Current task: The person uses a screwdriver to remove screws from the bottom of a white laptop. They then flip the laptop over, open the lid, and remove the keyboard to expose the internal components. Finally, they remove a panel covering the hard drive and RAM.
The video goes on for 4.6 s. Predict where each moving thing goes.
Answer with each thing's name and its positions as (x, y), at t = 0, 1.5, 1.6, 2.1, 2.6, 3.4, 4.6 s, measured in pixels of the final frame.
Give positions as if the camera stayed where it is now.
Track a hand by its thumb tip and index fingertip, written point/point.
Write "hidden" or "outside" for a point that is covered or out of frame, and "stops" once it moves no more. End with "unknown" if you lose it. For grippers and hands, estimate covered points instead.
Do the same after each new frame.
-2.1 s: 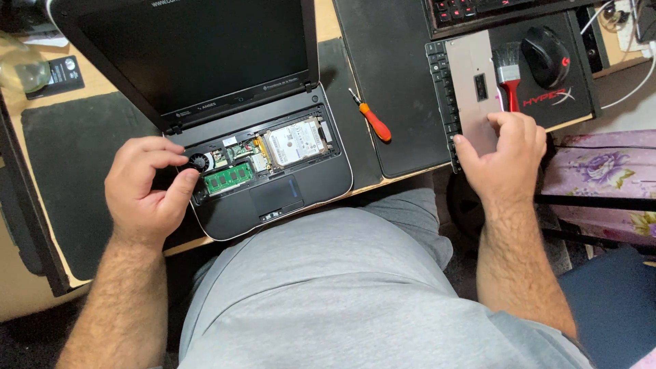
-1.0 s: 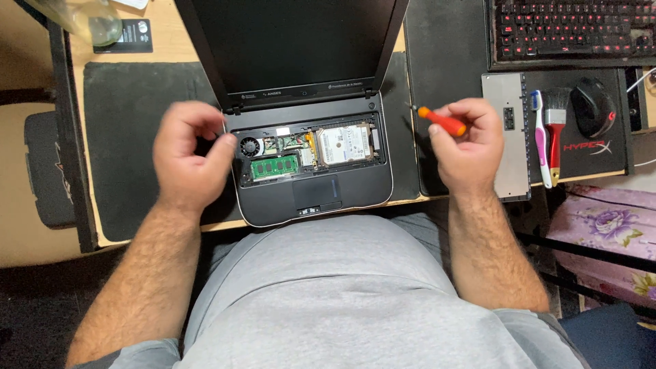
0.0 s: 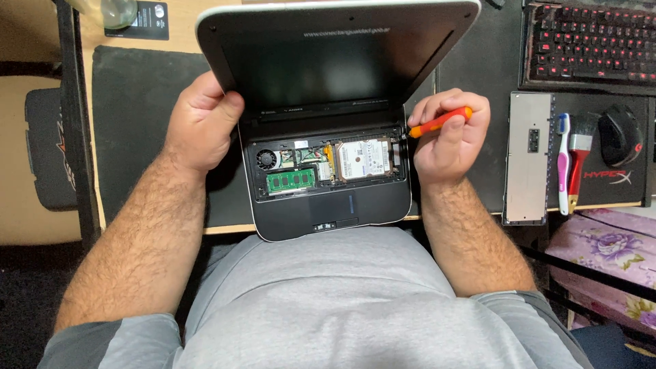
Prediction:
small open laptop: (326, 119) (300, 149) (310, 153) (341, 164) (399, 135) (303, 126) (305, 98)
orange-handled screwdriver: (436, 124) (451, 226) (461, 220) (510, 241) (594, 155) (452, 8) (399, 109)
left hand: (239, 95)/(252, 72) (204, 150)/(216, 149) (232, 182)/(250, 180) (221, 215)/(237, 211) (324, 259)/(303, 266) (217, 98)/(210, 71) (349, 145)/(356, 123)
right hand: (458, 118)/(447, 108) (422, 238)/(443, 219) (430, 237)/(458, 210) (454, 267)/(507, 224) (526, 145)/(587, 143) (393, 42)/(410, 8) (395, 113)/(399, 90)

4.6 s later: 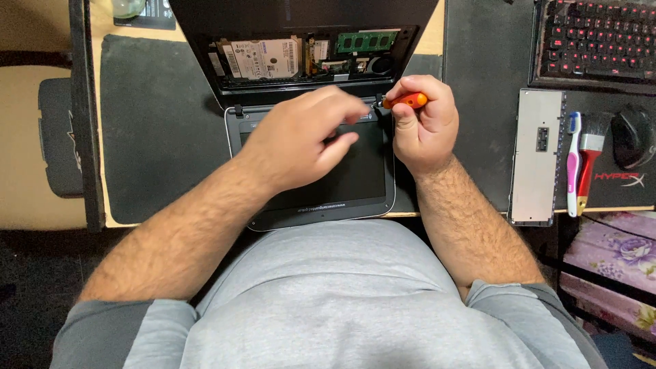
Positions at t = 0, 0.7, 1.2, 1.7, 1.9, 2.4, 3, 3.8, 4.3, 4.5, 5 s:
orange-handled screwdriver: (403, 101) (396, 99) (389, 98) (390, 98) (395, 94) (388, 98) (378, 97) (390, 93) (386, 96) (396, 93) (397, 93)
left hand: (351, 137)/(360, 115) (354, 124)/(376, 89) (358, 117)/(378, 85) (361, 123)/(377, 85) (363, 124)/(378, 86) (366, 128)/(376, 106) (371, 138)/(376, 119) (360, 122)/(377, 84) (362, 126)/(382, 85) (361, 125)/(381, 85) (358, 119)/(374, 78)
right hand: (399, 105)/(404, 83) (392, 106)/(415, 74) (384, 102)/(390, 86) (402, 99)/(400, 86) (425, 87)/(413, 81) (408, 100)/(398, 89) (374, 102)/(379, 86) (384, 94)/(390, 74) (382, 96)/(394, 86) (389, 93)/(400, 79) (381, 98)/(399, 68)

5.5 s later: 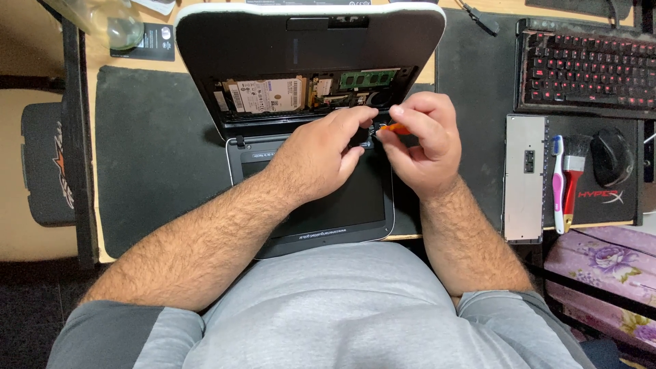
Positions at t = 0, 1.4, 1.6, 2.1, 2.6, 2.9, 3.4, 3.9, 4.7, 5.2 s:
orange-handled screwdriver: (394, 129) hidden hidden hidden hidden hidden hidden hidden (465, 174) (287, 185)
left hand: (359, 148)/(373, 111) (375, 148)/(383, 153) (372, 147)/(382, 150) (371, 148)/(378, 139) (380, 166)/(395, 139) (377, 167)/(387, 147) (372, 185)/(385, 157) (374, 194)/(385, 162) (370, 181)/(376, 165) (222, 156)/(223, 145)
right hand: (382, 127)/(394, 105) (372, 154)/(375, 150) (370, 148)/(372, 147) (373, 136)/(371, 139) (402, 132)/(404, 131) (402, 135)/(398, 134) (508, 42)/(502, 42) (502, 44)/(502, 41) (465, 178)/(490, 168) (282, 201)/(283, 174)

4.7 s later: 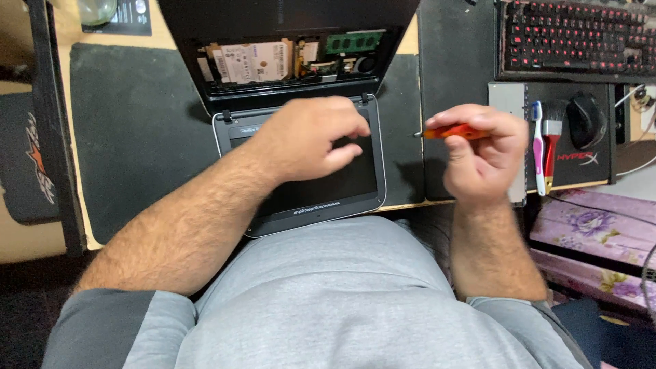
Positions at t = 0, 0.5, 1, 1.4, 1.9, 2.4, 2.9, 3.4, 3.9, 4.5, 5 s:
orange-handled screwdriver: (451, 132) (278, 143) (235, 115) (234, 120) (222, 127) (225, 127) (231, 127) (231, 131) (231, 136) (226, 120) (227, 121)
left hand: (359, 149)/(364, 133) (207, 131)/(208, 119) (223, 133)/(222, 123) (224, 133)/(225, 124) (233, 124)/(235, 122) (233, 121)/(230, 129) (238, 122)/(241, 128) (238, 123)/(232, 126) (239, 120)/(230, 126) (236, 122)/(227, 123) (237, 127)/(228, 122)
right hand: (451, 136)/(474, 123) (274, 162)/(274, 131) (224, 127)/(222, 102) (222, 128)/(218, 106) (221, 132)/(196, 117) (224, 135)/(194, 115) (227, 132)/(209, 116) (227, 143)/(209, 128) (226, 142)/(203, 122) (223, 146)/(205, 131) (220, 149)/(206, 134)

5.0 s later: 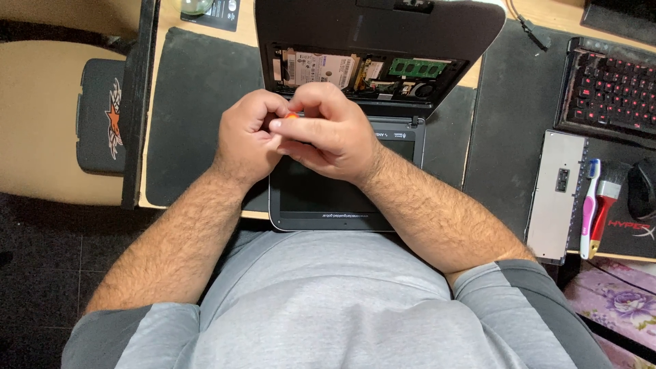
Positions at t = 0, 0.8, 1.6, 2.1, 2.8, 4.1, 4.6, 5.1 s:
orange-handled screwdriver: (292, 116) (292, 121) (290, 118) (300, 111) (298, 114) (306, 114) (309, 115) (398, 103)
left hand: (294, 124)/(289, 117) (292, 115)/(296, 118) (268, 113)/(278, 105) (282, 128)/(289, 115) (283, 128)/(289, 116) (285, 129)/(291, 115) (288, 124)/(293, 116) (294, 142)/(286, 147)
right hand: (279, 140)/(271, 124) (290, 123)/(271, 105) (292, 115)/(271, 99) (302, 112)/(293, 93) (299, 112)/(287, 96) (306, 114)/(287, 98) (318, 115)/(304, 103) (296, 144)/(287, 145)

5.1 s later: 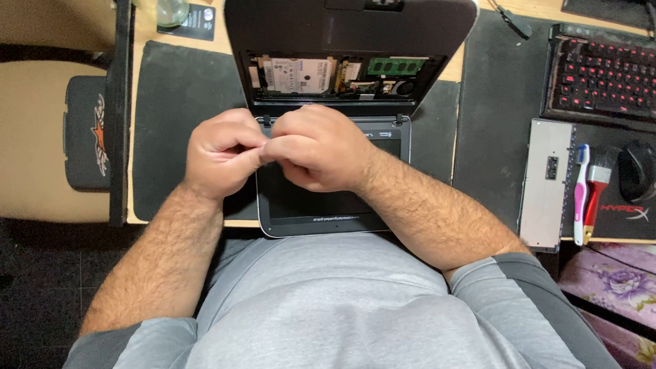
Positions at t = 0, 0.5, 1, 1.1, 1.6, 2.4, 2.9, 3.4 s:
orange-handled screwdriver: (379, 104) (464, 87) (544, 71) (548, 64) (528, 47) (530, 47) (562, 105) (430, 226)
left hand: (279, 149)/(271, 154) (279, 164)/(268, 166) (188, 58)/(215, 81) (185, 35)/(212, 58) (228, 43)/(227, 70) (233, 44)/(230, 70) (233, 44)/(233, 67) (227, 76)/(234, 96)
right hand: (280, 151)/(270, 153) (275, 160)/(274, 157) (526, 51)/(522, 55) (533, 50)/(531, 48) (520, 43)/(516, 44) (520, 42)/(520, 40) (568, 102)/(605, 82) (425, 228)/(436, 216)

